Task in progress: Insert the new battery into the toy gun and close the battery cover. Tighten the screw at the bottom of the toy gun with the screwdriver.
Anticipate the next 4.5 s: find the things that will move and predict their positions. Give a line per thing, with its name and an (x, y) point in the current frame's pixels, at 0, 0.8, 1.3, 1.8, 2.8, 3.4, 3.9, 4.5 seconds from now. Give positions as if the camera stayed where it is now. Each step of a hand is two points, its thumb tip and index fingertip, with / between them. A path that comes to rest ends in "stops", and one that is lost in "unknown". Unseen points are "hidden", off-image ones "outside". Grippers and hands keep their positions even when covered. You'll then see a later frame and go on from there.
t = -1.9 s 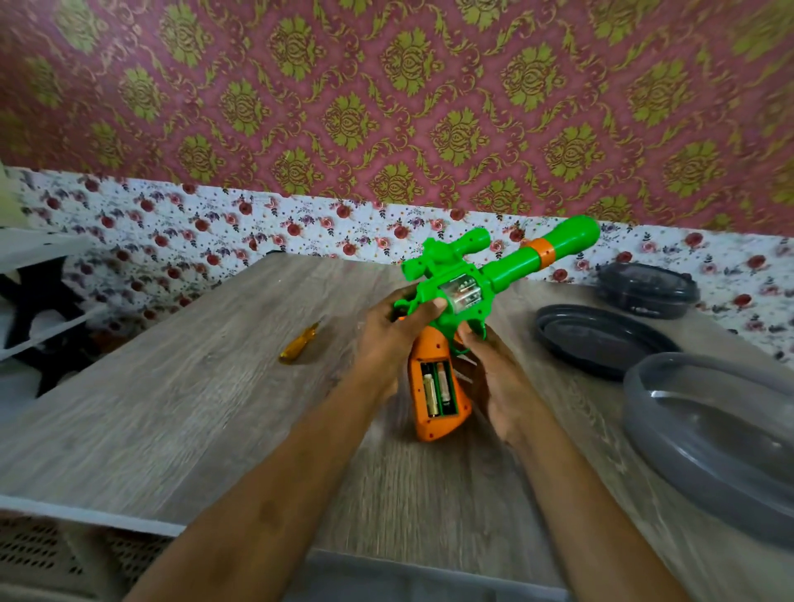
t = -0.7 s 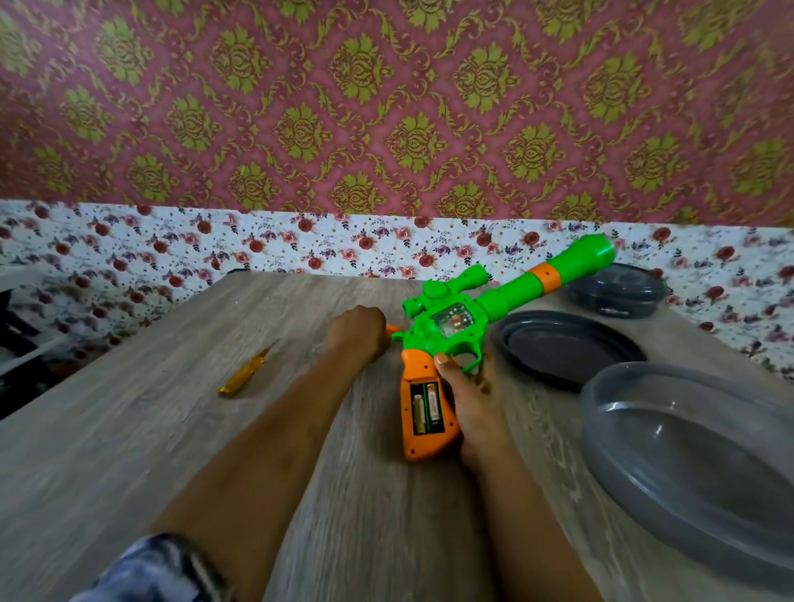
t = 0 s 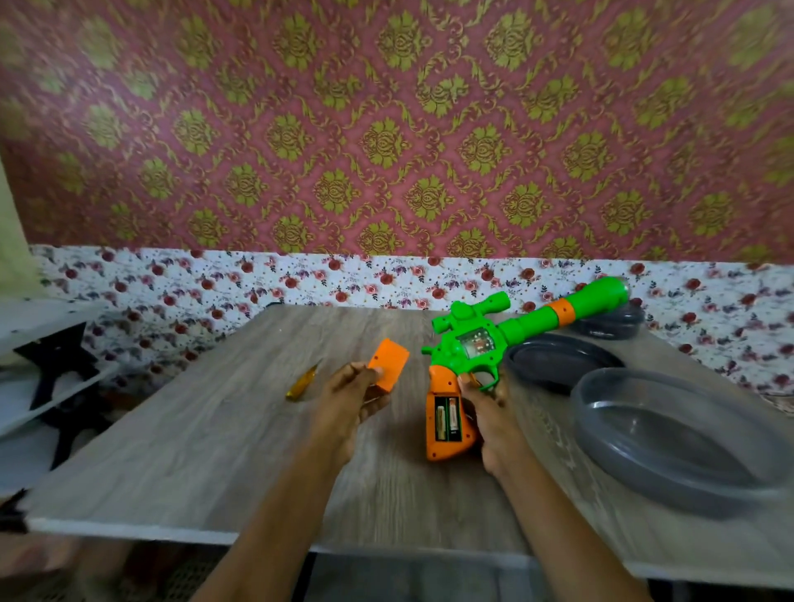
orange battery cover: (388, 364) (420, 402) (418, 404) (428, 410) (432, 419) (426, 418) stops
left hand: (380, 371)/(376, 376) (412, 403)/(406, 404) (412, 405)/(401, 389) (430, 415)/(412, 408) (424, 407)/(410, 397) (373, 364)/(380, 368) (367, 359)/(368, 357) (380, 362)/(378, 372)
right hand: (455, 378)/(469, 362) (453, 378)/(471, 353) (453, 382)/(469, 356) (446, 385)/(464, 365) (431, 400)/(443, 373) stops

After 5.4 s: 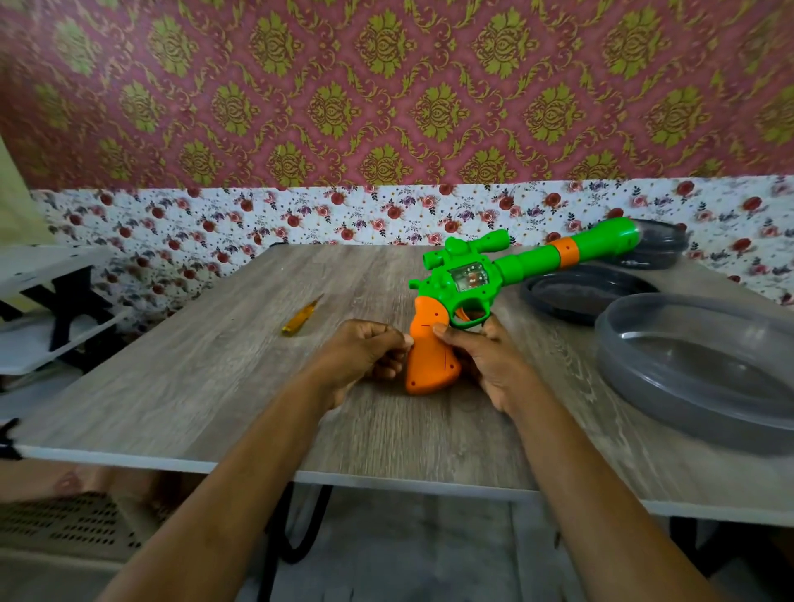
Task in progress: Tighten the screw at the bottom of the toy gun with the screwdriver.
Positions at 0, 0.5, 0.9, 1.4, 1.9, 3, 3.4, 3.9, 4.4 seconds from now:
yellow-handled screwdriver: (300, 318) (300, 318) (300, 318) (300, 318) (299, 315) (363, 306) (371, 305) stops
left hand: (412, 338)/(411, 350) (416, 341)/(404, 354) (404, 328)/(394, 343) (359, 301)/(353, 317) (287, 325)/(280, 331) (353, 286)/(337, 254) (370, 291)/(352, 256) stops

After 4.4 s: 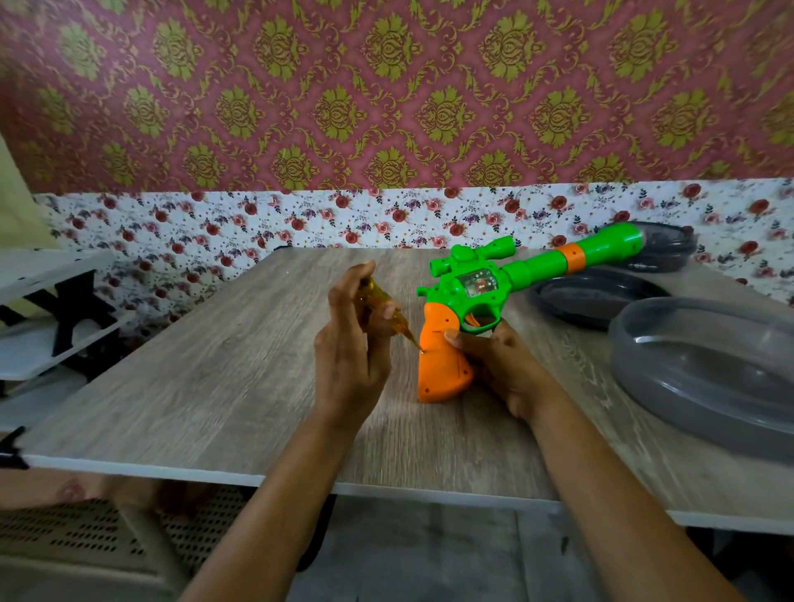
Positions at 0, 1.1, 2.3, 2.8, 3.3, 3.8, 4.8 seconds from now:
green and orange toy gun: (478, 288) (478, 287) (474, 272) stops
yellow-handled screwdriver: (387, 312) (380, 309) (396, 321) (406, 321) (406, 317) (403, 320) (407, 328)
left hand: (386, 296)/(365, 261) (390, 295)/(372, 270) (399, 316)/(396, 272) (399, 316)/(388, 264) (385, 314)/(385, 274) (386, 313)/(390, 276) (402, 315)/(395, 280)
right hand: (444, 337)/(443, 312) (446, 337)/(450, 312) (442, 334)/(450, 298) stops

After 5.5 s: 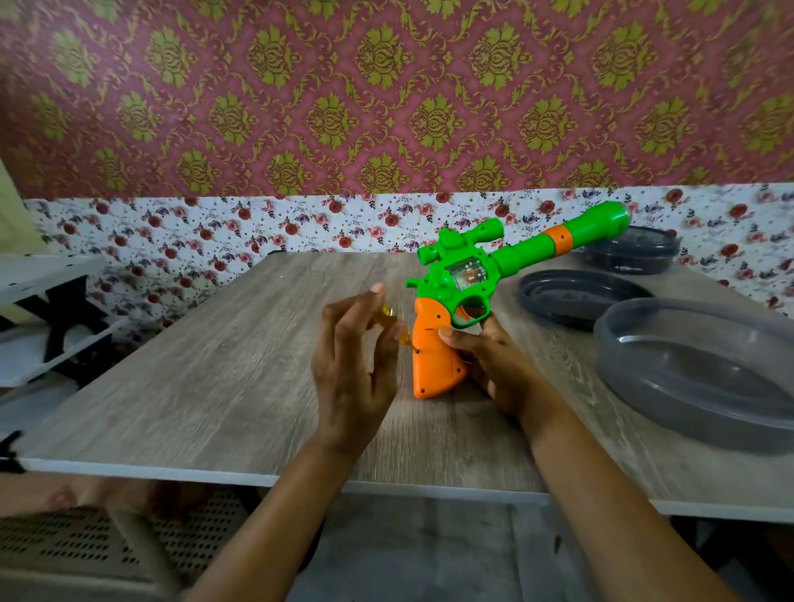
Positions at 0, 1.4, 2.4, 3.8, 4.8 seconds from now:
left hand: (393, 314)/(375, 284) (408, 319)/(398, 288) (392, 315)/(384, 281) (390, 317)/(382, 277) (397, 318)/(388, 275)

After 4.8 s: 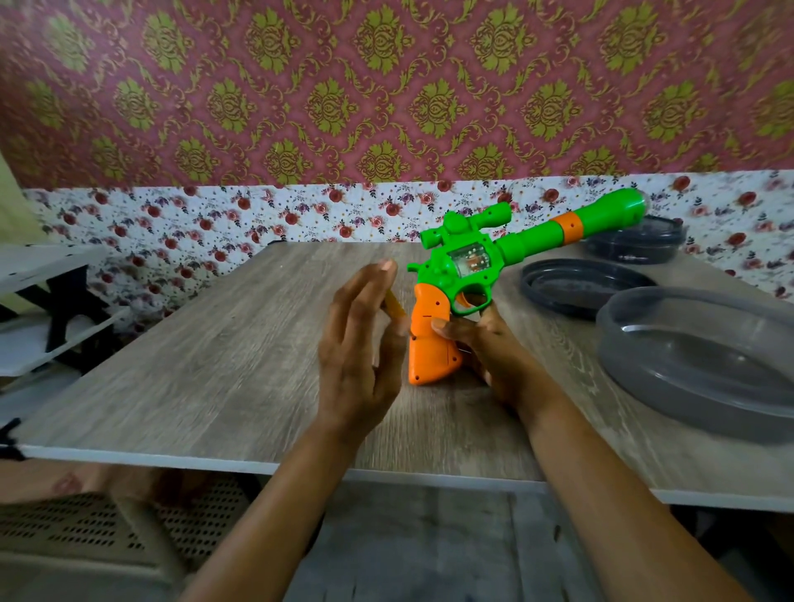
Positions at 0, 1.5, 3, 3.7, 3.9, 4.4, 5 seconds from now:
left hand: (394, 305)/(385, 261) (383, 302)/(369, 255) (375, 301)/(369, 254) (382, 297)/(369, 263) (372, 295)/(369, 261) (379, 298)/(364, 271) (365, 298)/(360, 252)

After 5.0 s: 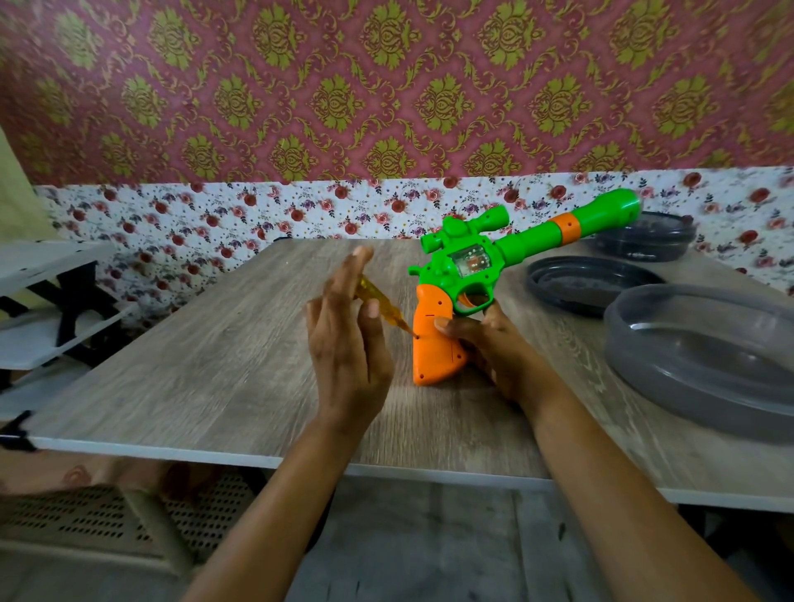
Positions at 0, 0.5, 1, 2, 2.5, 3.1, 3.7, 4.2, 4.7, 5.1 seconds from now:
green and orange toy gun: (471, 264) (472, 265) (472, 265) (474, 265) (474, 267) (479, 274) (400, 284) (307, 298) (268, 302) (240, 287)
orange battery cover: (433, 344) (434, 344) (435, 344) (435, 344) (436, 344) (439, 344) (391, 356) (299, 364) (266, 360) (230, 338)
yellow-handled screwdriver: (383, 304) (384, 306) (384, 304) (387, 314) (386, 309) (361, 302) (339, 259) (281, 296) (253, 293) (232, 278)
left hand: (370, 294)/(366, 248) (371, 293)/(363, 250) (370, 290)/(365, 251) (384, 290)/(372, 259) (373, 291)/(358, 246) (369, 287)/(351, 270) (335, 269)/(348, 270) (294, 297)/(295, 284) (253, 290)/(257, 275) (226, 281)/(233, 266)
right hand: (435, 324)/(450, 290) (434, 324)/(451, 292) (432, 327)/(449, 294) (435, 328)/(449, 291) (438, 326)/(452, 293) (442, 330)/(436, 305) (384, 342)/(377, 319) (282, 347)/(288, 339) (244, 330)/(273, 327) (205, 309)/(244, 311)

